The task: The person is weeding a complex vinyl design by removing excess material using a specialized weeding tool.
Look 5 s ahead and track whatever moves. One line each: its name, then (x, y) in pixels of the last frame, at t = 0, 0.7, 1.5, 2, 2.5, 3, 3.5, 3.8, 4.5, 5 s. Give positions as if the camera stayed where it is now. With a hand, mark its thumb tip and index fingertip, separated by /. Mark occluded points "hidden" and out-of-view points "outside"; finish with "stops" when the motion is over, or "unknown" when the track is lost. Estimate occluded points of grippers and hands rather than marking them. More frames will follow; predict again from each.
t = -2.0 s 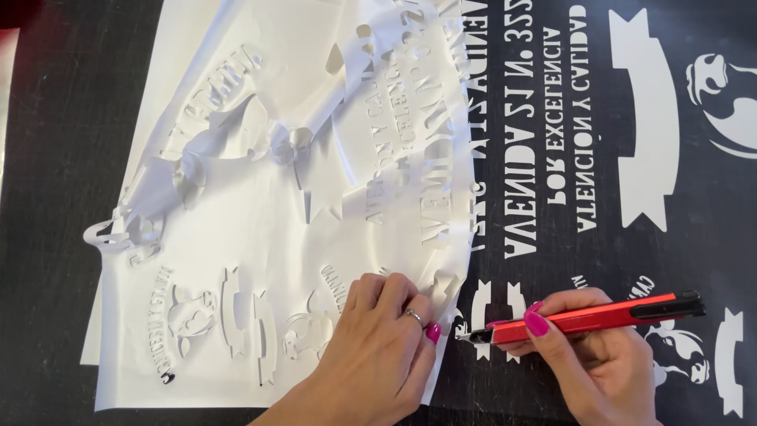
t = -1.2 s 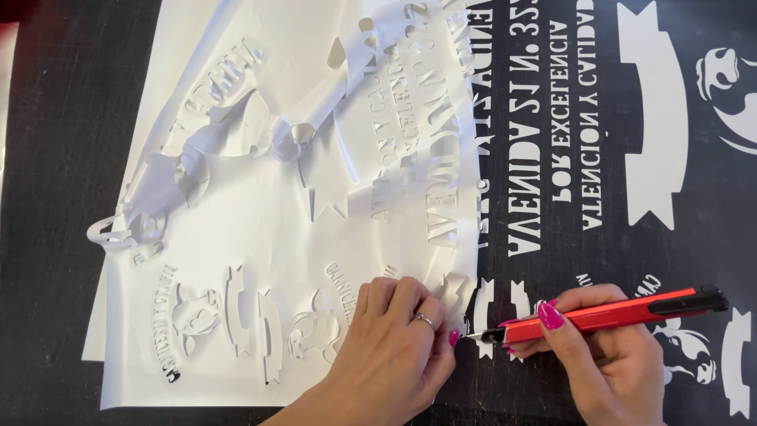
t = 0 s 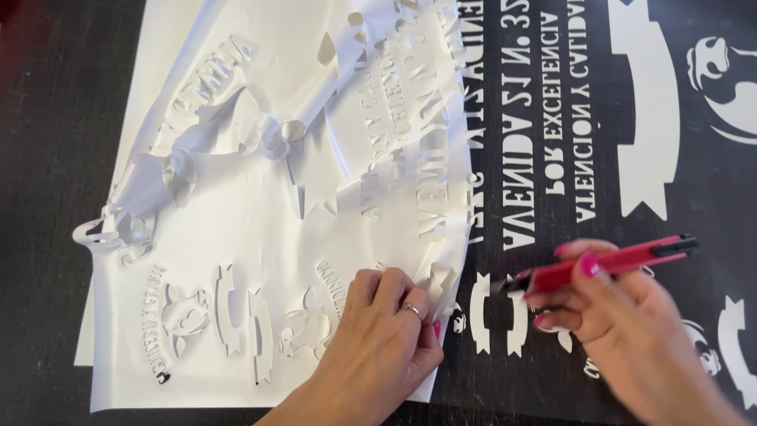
red utility knife: (595, 266) (564, 289) (571, 293) (573, 294) (555, 297) (560, 294) (572, 291) (572, 292) (565, 291) (562, 291)
left hand: (427, 327)/(416, 320) (427, 334)/(412, 320) (426, 330)/(411, 322) (428, 331)/(411, 323) (412, 329)/(400, 328) (436, 331)/(418, 318) (426, 329)/(417, 316) stops
right hand: (581, 271)/(552, 258) (515, 304)/(535, 295) (518, 314)/(536, 306) (518, 315)/(535, 307) (506, 316)/(502, 323) (510, 311)/(523, 302) (514, 310)/(530, 304) (513, 310)/(533, 304) (512, 309)/(521, 304) (512, 309)/(520, 301)

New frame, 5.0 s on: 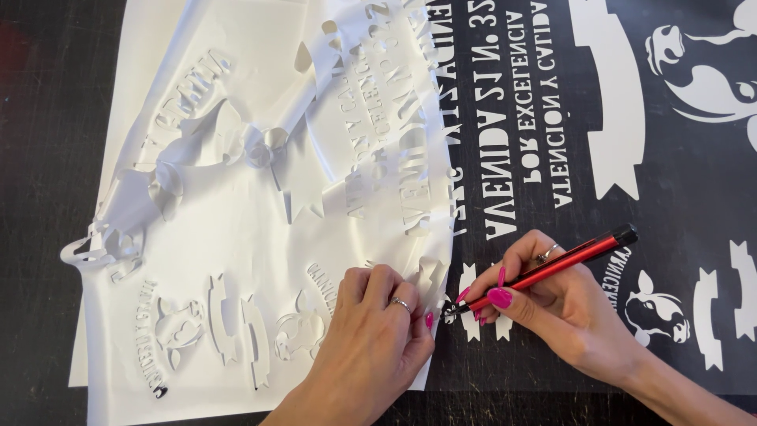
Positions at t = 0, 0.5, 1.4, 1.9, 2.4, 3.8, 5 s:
red utility knife: (544, 271) (550, 270) (546, 275) (544, 277) (553, 273) (587, 298) (558, 290)
left hand: (420, 319)/(408, 310) (423, 319)/(411, 313) (406, 324)/(400, 322) (394, 324)/(382, 335) (377, 325)/(367, 337) (419, 258)/(397, 273) (420, 307)/(407, 291)
right hand: (499, 293)/(506, 284) (500, 291)/(517, 284) (497, 291)/(515, 287) (495, 295)/(514, 287) (506, 291)/(521, 284) (535, 284)/(541, 282) (514, 287)/(523, 285)

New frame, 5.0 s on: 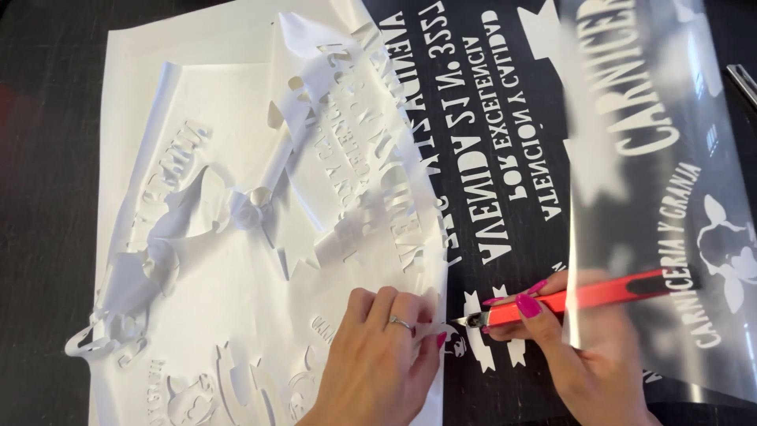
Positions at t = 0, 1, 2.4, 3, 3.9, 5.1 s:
red utility knife: (574, 299) (586, 298) (579, 298) (588, 277) (542, 249) (533, 250)
left hand: (437, 335)/(421, 321) (431, 332)/(424, 333) (437, 332)/(430, 326) (440, 333)/(431, 330) (441, 337)/(431, 337) (443, 337)/(435, 337)
right hand: (528, 303)/(536, 297) (527, 301)/(540, 298) (519, 301)/(535, 298) (544, 278)/(551, 282) (506, 273)/(517, 259) (499, 275)/(502, 255)

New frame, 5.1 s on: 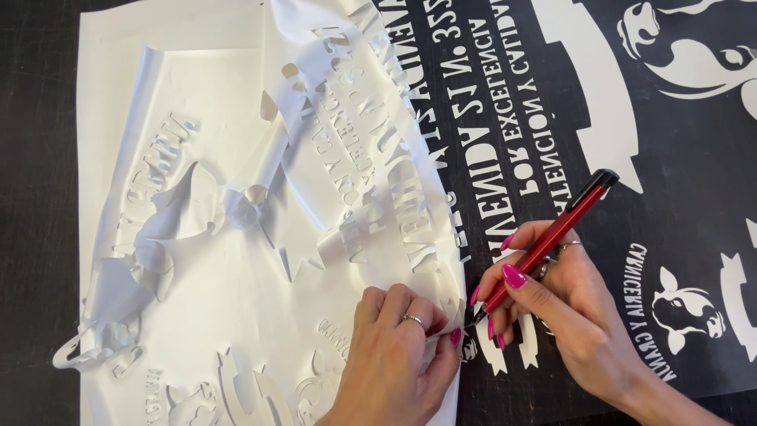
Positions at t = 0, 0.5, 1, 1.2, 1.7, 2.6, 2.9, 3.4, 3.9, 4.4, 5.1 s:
red utility knife: (544, 247) (546, 245) (546, 244) (546, 244) (542, 245) (584, 249) (563, 247) (558, 248) stops
left hand: (448, 337)/(439, 336) (440, 338)/(433, 341) (449, 337)/(438, 335) (448, 338)/(439, 335) (449, 336)/(440, 333) (444, 334)/(441, 339) (447, 337)/(440, 340) (448, 338)/(440, 338) (448, 337)/(440, 337) (450, 335)/(439, 336) (430, 339)/(422, 341)
right hand: (509, 275)/(510, 252) (514, 273)/(512, 248) (513, 270)/(512, 245) (514, 269)/(508, 243) (512, 272)/(506, 246) (559, 280)/(536, 257) (536, 269)/(538, 257) (532, 266)/(532, 261) (531, 267)/(531, 266) (540, 258)/(536, 249) (529, 265)/(535, 265)

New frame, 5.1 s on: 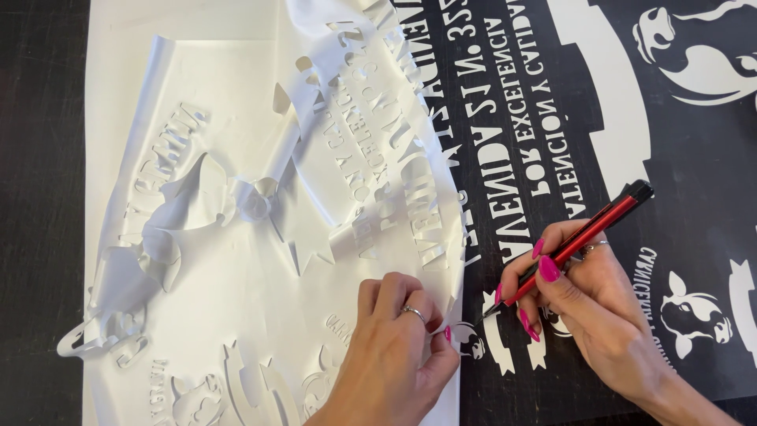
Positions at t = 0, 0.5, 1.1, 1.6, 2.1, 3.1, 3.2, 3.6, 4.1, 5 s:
red utility knife: (569, 248) (569, 249) (559, 268) (570, 266) (560, 266) (559, 262) (558, 261) (565, 259) (554, 273) (547, 271)
left hand: (436, 337)/(428, 338) (428, 334)/(421, 337) (432, 337)/(420, 327) (502, 330)/(435, 325) (432, 310)/(415, 324) (416, 312)/(389, 329) (413, 311)/(385, 328) (420, 307)/(389, 331) (438, 319)/(412, 312) (415, 309)/(408, 314)
right hand: (540, 265)/(546, 266) (542, 265)/(546, 263) (527, 287)/(534, 275) (533, 279)/(538, 275) (526, 273)/(503, 312) (518, 275)/(499, 318) (520, 273)/(529, 267) (528, 270)/(534, 264) (517, 286)/(511, 291) (505, 285)/(488, 337)

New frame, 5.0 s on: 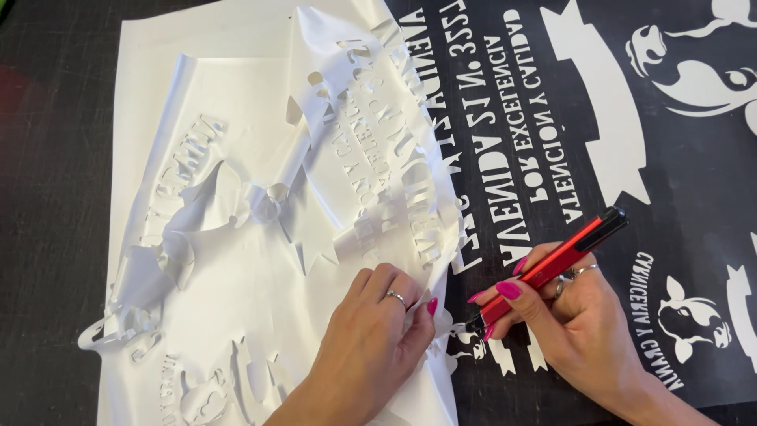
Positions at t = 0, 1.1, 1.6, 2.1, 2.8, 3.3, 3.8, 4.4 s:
red utility knife: (548, 271) (543, 273) (542, 271) (548, 270) (645, 246) (613, 357) (602, 387) (603, 381)
left hand: (420, 308)/(414, 313) (421, 319)/(438, 343) (434, 318)/(443, 335) (431, 321)/(449, 325) (443, 353)/(422, 349) (426, 345)/(410, 351) (442, 351)/(420, 358) (434, 351)/(415, 356)
right hand: (506, 284)/(491, 336) (505, 288)/(485, 325) (505, 285)/(492, 323) (506, 288)/(491, 331) (585, 260)/(574, 221) (530, 348)/(535, 340) (512, 357)/(521, 356) (517, 360)/(519, 351)

